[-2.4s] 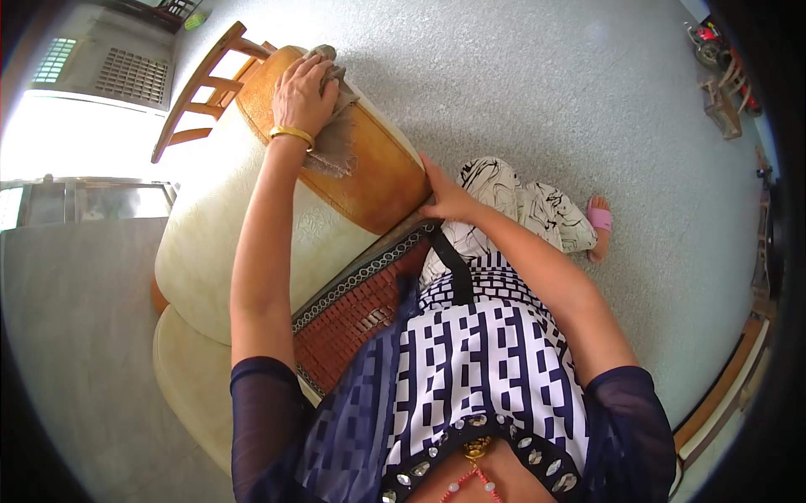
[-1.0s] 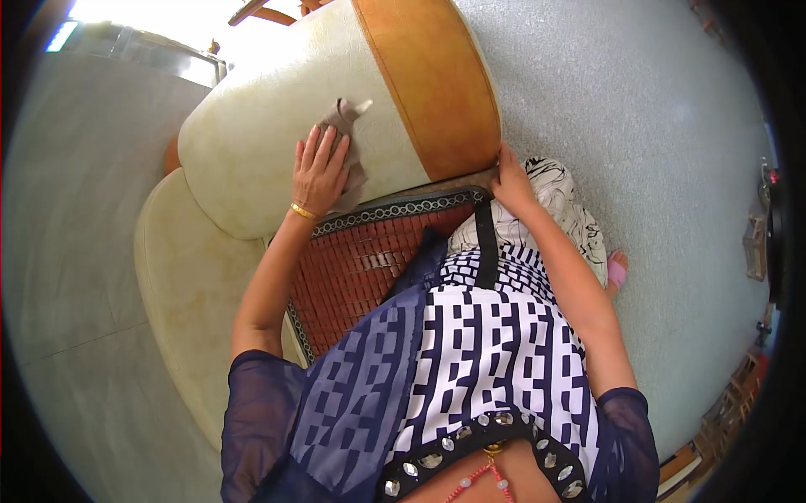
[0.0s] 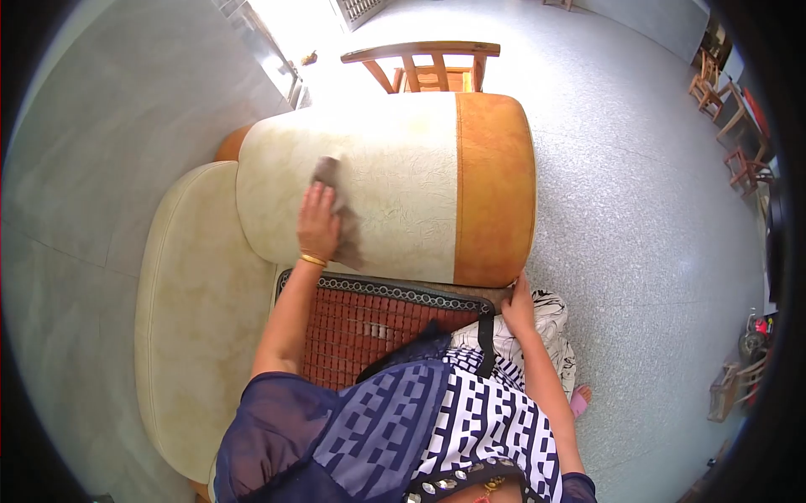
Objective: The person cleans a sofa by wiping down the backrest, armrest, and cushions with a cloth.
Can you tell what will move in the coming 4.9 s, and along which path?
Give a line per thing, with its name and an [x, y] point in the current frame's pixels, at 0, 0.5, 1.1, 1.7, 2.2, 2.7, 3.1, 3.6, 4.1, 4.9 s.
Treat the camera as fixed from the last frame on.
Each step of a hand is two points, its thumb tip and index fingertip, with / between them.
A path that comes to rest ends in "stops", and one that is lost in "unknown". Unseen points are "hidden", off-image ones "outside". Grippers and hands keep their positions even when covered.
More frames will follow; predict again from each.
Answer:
gray-brown cleaning cloth: [336, 211] [266, 215] [278, 247] [315, 242] [285, 203] [287, 191] [401, 167] [341, 151] [258, 177] [264, 244]
left hand: [333, 213]/[329, 188] [250, 201]/[237, 197] [258, 255]/[264, 261] [312, 237]/[289, 232] [273, 184]/[257, 172] [281, 177]/[265, 168] [417, 169]/[412, 144] [345, 125]/[337, 111] [251, 154]/[243, 150] [257, 231]/[246, 226]
right hand: [508, 298]/[522, 269] [510, 298]/[523, 266] [510, 295]/[522, 267] [510, 294]/[522, 266] [510, 294]/[520, 268] [469, 172]/[486, 141] [468, 174]/[483, 143] unknown

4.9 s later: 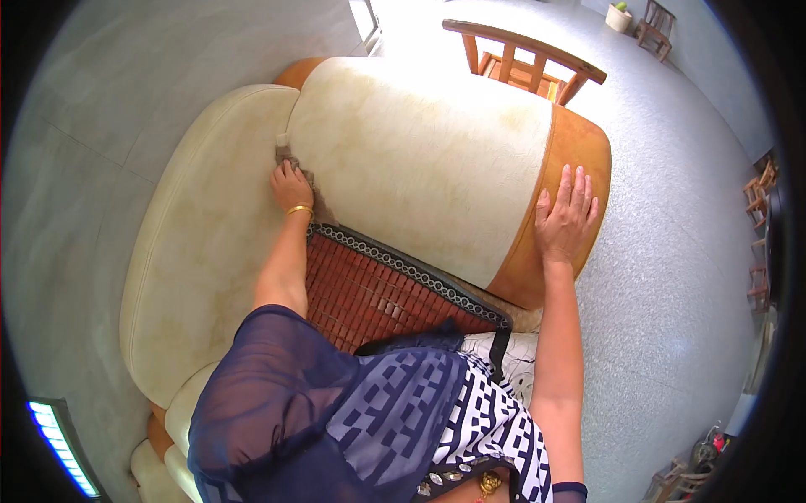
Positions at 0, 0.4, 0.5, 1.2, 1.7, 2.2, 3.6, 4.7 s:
gray-brown cleaning cloth: [302, 184] [331, 217] [336, 218] [422, 248] [356, 227] [349, 213] [539, 172] [522, 133]
left hand: [299, 168]/[288, 160] [309, 207]/[317, 213] [314, 211]/[326, 217] [409, 233]/[384, 237] [333, 212]/[322, 212] [341, 203]/[328, 205] [401, 104]/[405, 98] [427, 120]/[420, 94]

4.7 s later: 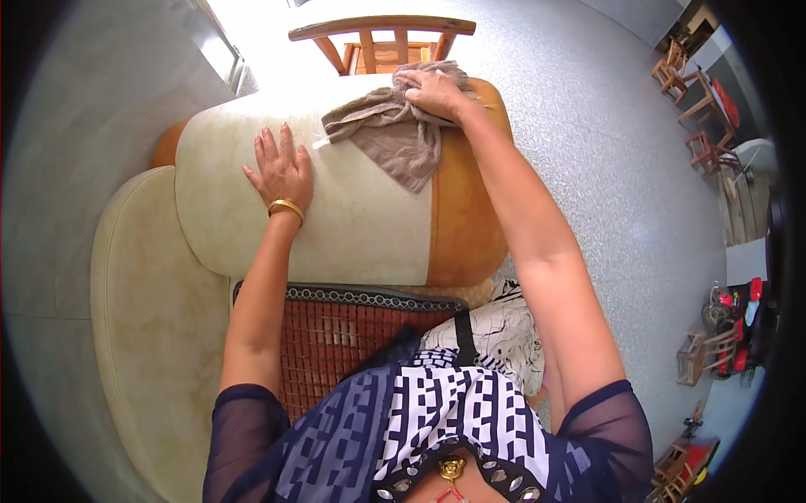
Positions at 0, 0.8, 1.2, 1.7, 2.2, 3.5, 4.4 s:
gray-brown cleaning cloth: [401, 122] [431, 193] [432, 135] [436, 161] [451, 224] [480, 237] [474, 193]
right hand: [407, 93]/[399, 74] [433, 166]/[432, 135] [432, 80]/[419, 58] [409, 154]/[412, 101] [443, 255]/[436, 223] [494, 249]/[499, 223] [467, 212]/[481, 185]

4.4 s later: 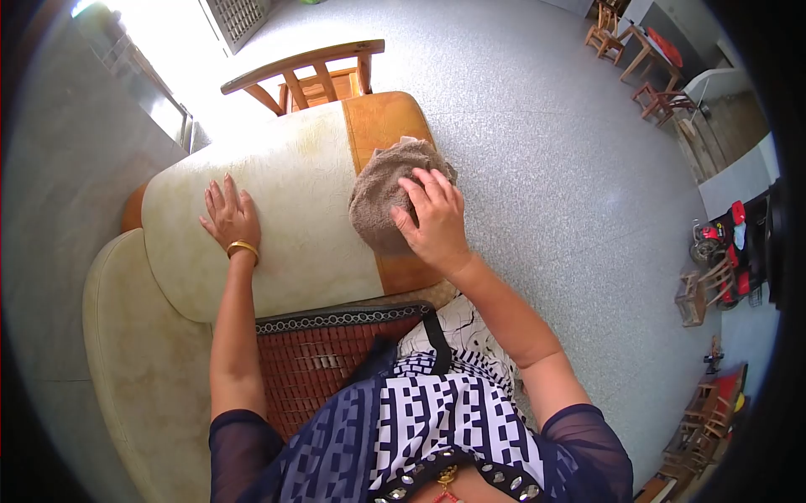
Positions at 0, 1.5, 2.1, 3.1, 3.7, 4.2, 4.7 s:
gray-brown cleaning cloth: [397, 196] [419, 149] [439, 226] [352, 153] [379, 266] [391, 284] [385, 166]
right hand: [394, 214]/[402, 187] [415, 150]/[431, 118] [448, 233]/[459, 196] [334, 179]/[333, 133] [381, 295]/[357, 278] [399, 299]/[375, 291] [386, 165]/[377, 140]

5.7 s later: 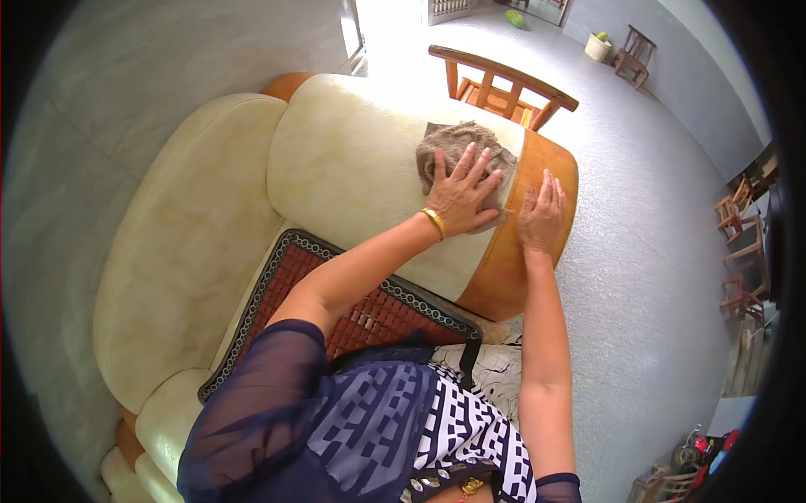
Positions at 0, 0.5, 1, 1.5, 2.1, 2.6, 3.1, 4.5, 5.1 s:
gray-brown cleaning cloth: [463, 170] [342, 115] [293, 131] [280, 202] [466, 263] [573, 333] [573, 350] [339, 413] [314, 395]
left hand: [494, 211]/[498, 172] [360, 117]/[353, 100] [302, 134]/[292, 120] [291, 200]/[278, 199] [467, 256]/[471, 247] [559, 274]/[587, 268] [519, 231]/[536, 218] [543, 388]/[545, 410] [414, 431]/[401, 443]
right hand: [529, 185]/[548, 169] [533, 191]/[544, 174] [533, 192]/[544, 174] [532, 192]/[543, 176] [541, 245]/[547, 228] [598, 339]/[584, 310] [584, 359]/[576, 339] [321, 390]/[325, 405] [311, 380]/[304, 398]

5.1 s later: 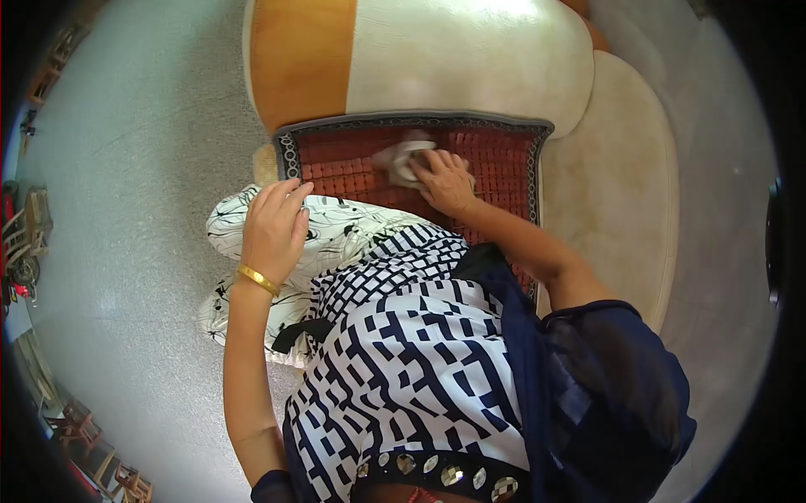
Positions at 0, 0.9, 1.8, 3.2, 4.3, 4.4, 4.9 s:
gray-brown cleaning cloth: [414, 165] [574, 88] [528, 8] outside [233, 92] [240, 66] [434, 7]
left hand: [301, 212]/[306, 187] [299, 68]/[309, 17] [292, 54]/[272, 16] [273, 24]/[236, 8] [164, 185]/[175, 163] [169, 181]/[180, 159] [187, 161]/[199, 143]
right hand: [426, 178]/[423, 155] [567, 74]/[573, 73] [522, 3]/outside outside [246, 153]/[249, 138] [234, 130]/[232, 109] [429, 35]/outside

